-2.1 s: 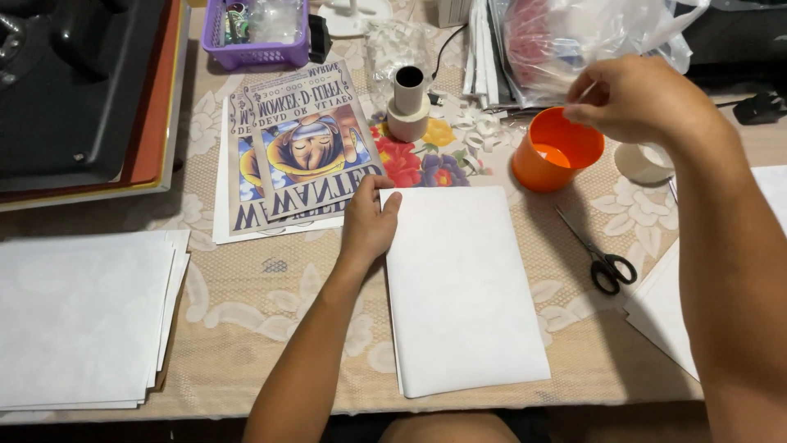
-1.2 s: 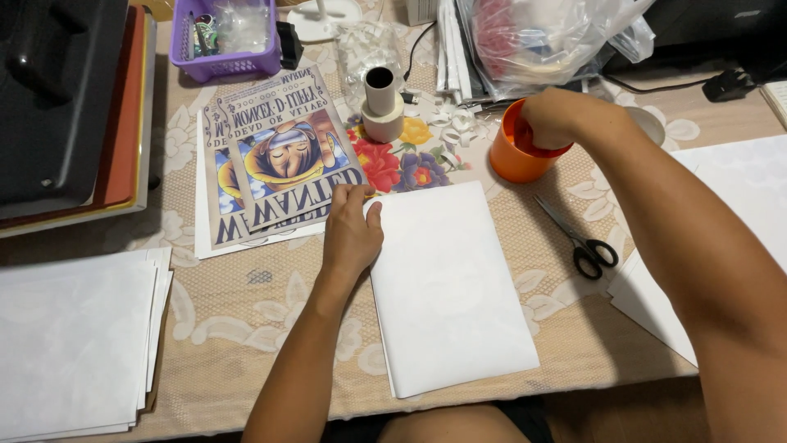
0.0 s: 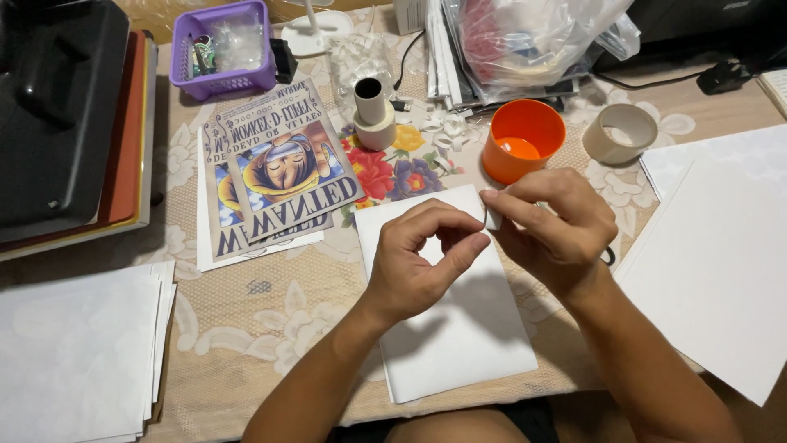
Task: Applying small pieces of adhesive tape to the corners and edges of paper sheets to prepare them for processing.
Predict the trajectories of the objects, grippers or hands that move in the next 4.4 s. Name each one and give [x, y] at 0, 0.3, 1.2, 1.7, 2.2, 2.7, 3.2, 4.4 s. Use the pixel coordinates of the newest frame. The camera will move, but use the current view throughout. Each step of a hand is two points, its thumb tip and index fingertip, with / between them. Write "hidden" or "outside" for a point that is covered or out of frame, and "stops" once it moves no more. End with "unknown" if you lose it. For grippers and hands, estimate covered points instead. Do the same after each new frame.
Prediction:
small piece of white tape: [492, 218] [489, 236] [487, 241] [484, 253] [540, 232] [564, 277] [571, 271] [541, 199]
left hand: [486, 239]/[482, 228] [485, 246]/[486, 241] [477, 240]/[485, 240] [480, 255]/[483, 259] [460, 206]/[457, 209] [437, 139]/[429, 155] [436, 244]/[417, 200] [444, 202]/[445, 190]
right hand: [488, 195]/[485, 199] [490, 210]/[487, 215] [500, 226]/[483, 222] [486, 266]/[482, 246] [561, 231]/[547, 230] [565, 272]/[526, 271] [566, 266]/[521, 273] [535, 190]/[499, 199]

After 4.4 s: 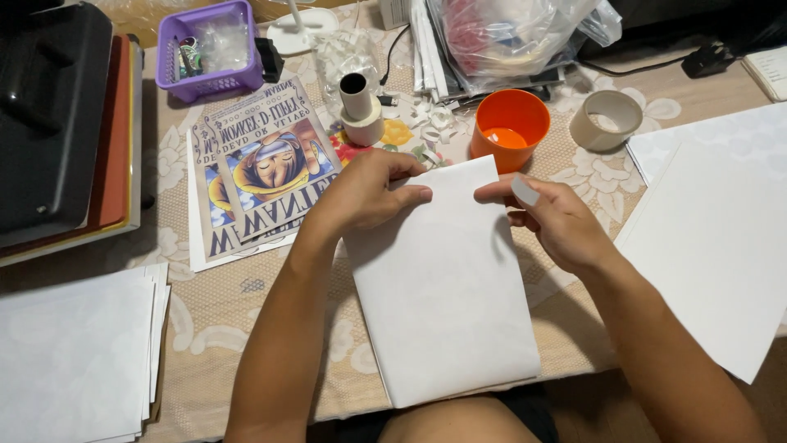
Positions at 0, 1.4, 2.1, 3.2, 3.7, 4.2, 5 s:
folded white paper sheet: [440, 281] [447, 313] [454, 310] [441, 277] [433, 273] [423, 266] [428, 285]
small piece of white tape: [525, 191] [480, 193] [487, 194] [466, 158] [457, 166] hidden hidden
left hand: [428, 197]/[429, 184] [464, 230]/[454, 220] [466, 226]/[456, 215] [392, 197]/[386, 158] [391, 200]/[391, 201] [386, 194]/[384, 200] [374, 209]/[383, 188]
right hand: [519, 181]/[484, 192] [503, 190]/[464, 157] [501, 190]/[463, 154] [469, 174]/[463, 154] [465, 179]/[458, 158] [458, 155]/[449, 136] [470, 147]/[451, 137]

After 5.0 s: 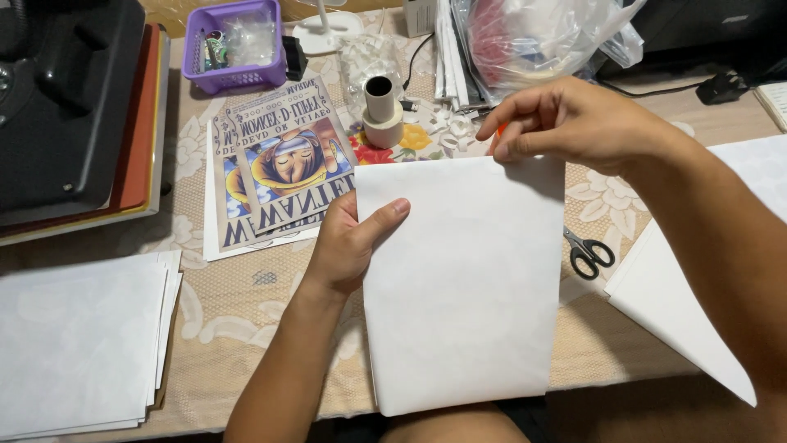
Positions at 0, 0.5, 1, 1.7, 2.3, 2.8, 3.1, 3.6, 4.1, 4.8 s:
folded white paper sheet: [460, 282] [456, 285] [461, 281] [406, 186] [417, 183] [434, 228] [443, 220] [450, 224] [450, 270] [444, 281]
left hand: [404, 206]/[412, 188] [413, 211]/[420, 197] [423, 201]/[422, 200] [308, 161]/[306, 157] [309, 197]/[292, 182] [335, 285]/[338, 261] [347, 283]/[348, 263] [354, 292]/[353, 267] [356, 358]/[372, 304] [384, 339]/[356, 334]
right hand: [500, 152]/[481, 142] [504, 181]/[488, 159] [501, 188]/[486, 145] [508, 229]/[511, 204] [507, 225]/[513, 198] [530, 222]/[524, 194] [535, 238]/[532, 183] [541, 239]/[533, 171] [526, 214]/[492, 185] [468, 202]/[436, 179]

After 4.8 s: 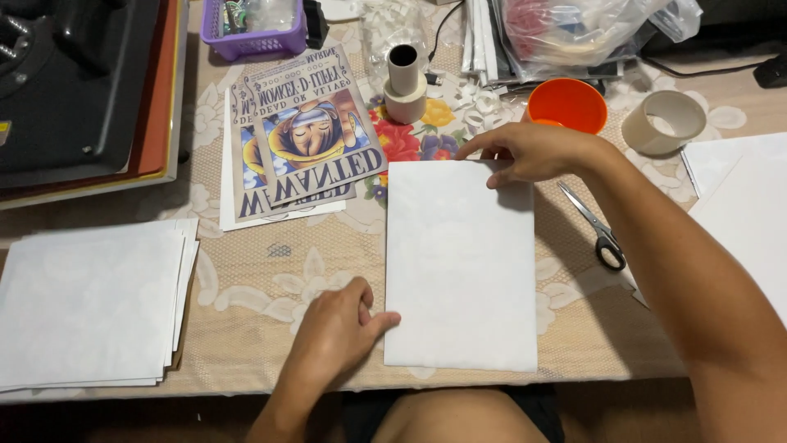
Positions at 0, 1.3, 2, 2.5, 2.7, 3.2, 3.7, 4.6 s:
small piece of white tape: hidden hidden hidden [548, 111] [549, 106] [488, 118] [421, 159] [418, 172]
left hand: [396, 319]/[368, 313] [414, 185]/[407, 164] [412, 186]/[404, 165] [412, 185]/[406, 170] [411, 184]/[405, 169] [405, 181]/[396, 167] [419, 178]/[419, 175] [417, 178]/[423, 177]
right hand: [491, 184]/[458, 158] [565, 133]/[551, 127] [551, 131]/[550, 123] [556, 121]/[551, 97] [552, 122]/[546, 102] [489, 136]/[487, 89] [419, 175]/[421, 140] [429, 174]/[419, 167]

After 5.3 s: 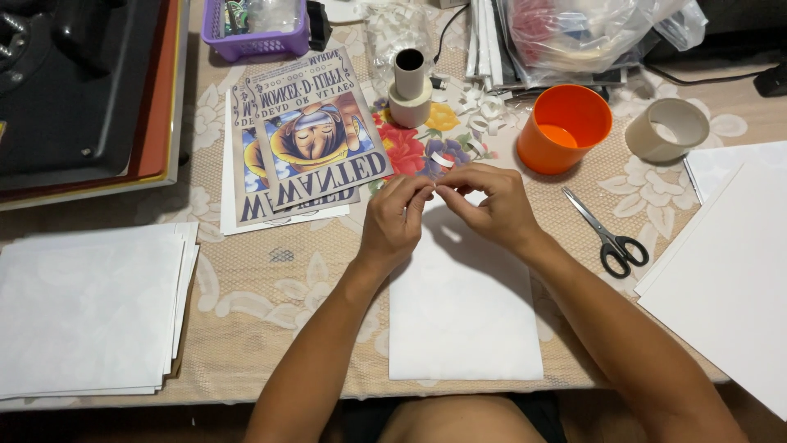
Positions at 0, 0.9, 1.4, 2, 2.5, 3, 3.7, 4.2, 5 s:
folded white paper sheet: [462, 281] [462, 281] [462, 281] [464, 278] [465, 271] [474, 271] stops
small piece of white tape: [434, 186] [513, 177] [541, 160] [530, 169] [552, 164] [531, 163] [431, 143] [431, 147] [431, 152]
left hand: [429, 184]/[435, 187] [434, 173]/[424, 168] [421, 238]/[412, 186] [420, 241]/[414, 183] [425, 188]/[418, 168] [423, 178]/[418, 166] [426, 181]/[397, 197] [417, 185]/[416, 183] [413, 186]/[411, 185]
right hand: [441, 187]/[436, 182] [522, 174]/[515, 184] [545, 161]/[527, 173] [532, 168]/[510, 185] [555, 164]/[522, 183] [542, 165]/[543, 157] [443, 153]/[424, 145] [446, 152]/[426, 144] [446, 172]/[425, 143]

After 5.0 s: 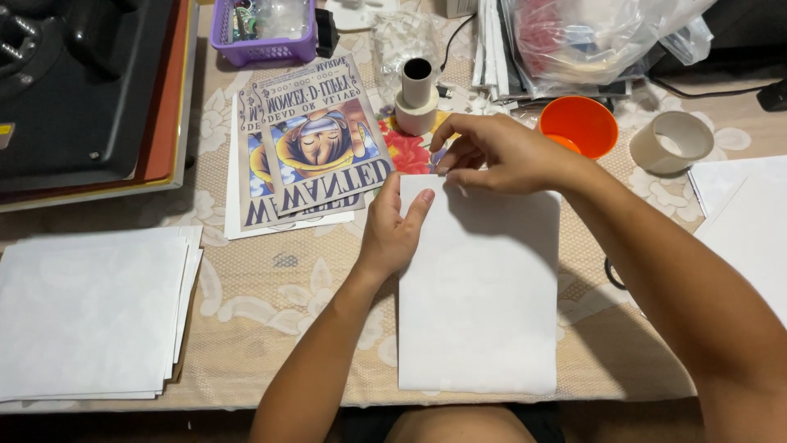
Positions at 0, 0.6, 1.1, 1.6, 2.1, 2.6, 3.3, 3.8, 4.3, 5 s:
folded white paper sheet: [477, 283] [479, 283] [478, 283] [463, 301] stops
small piece of white tape: hidden hidden hidden [442, 167] [437, 180] [457, 230] [462, 229] [499, 206] [550, 178] [539, 170]
left hand: [418, 194]/[416, 193] [420, 194]/[419, 195] [420, 195]/[419, 193] [412, 223]/[377, 199] [417, 205]/[399, 187] [448, 231]/[458, 230] [454, 230]/[461, 229] [458, 224]/[460, 224] [493, 117]/[475, 132] [478, 237]/[470, 201]
right hand: [452, 182]/[431, 152] [445, 183]/[432, 159] [442, 180]/[431, 155] [455, 170]/[448, 153] [447, 181]/[436, 173] [481, 218]/[465, 223] [465, 245]/[464, 223] [514, 200]/[511, 201] [561, 175]/[527, 202] [550, 168]/[512, 194]

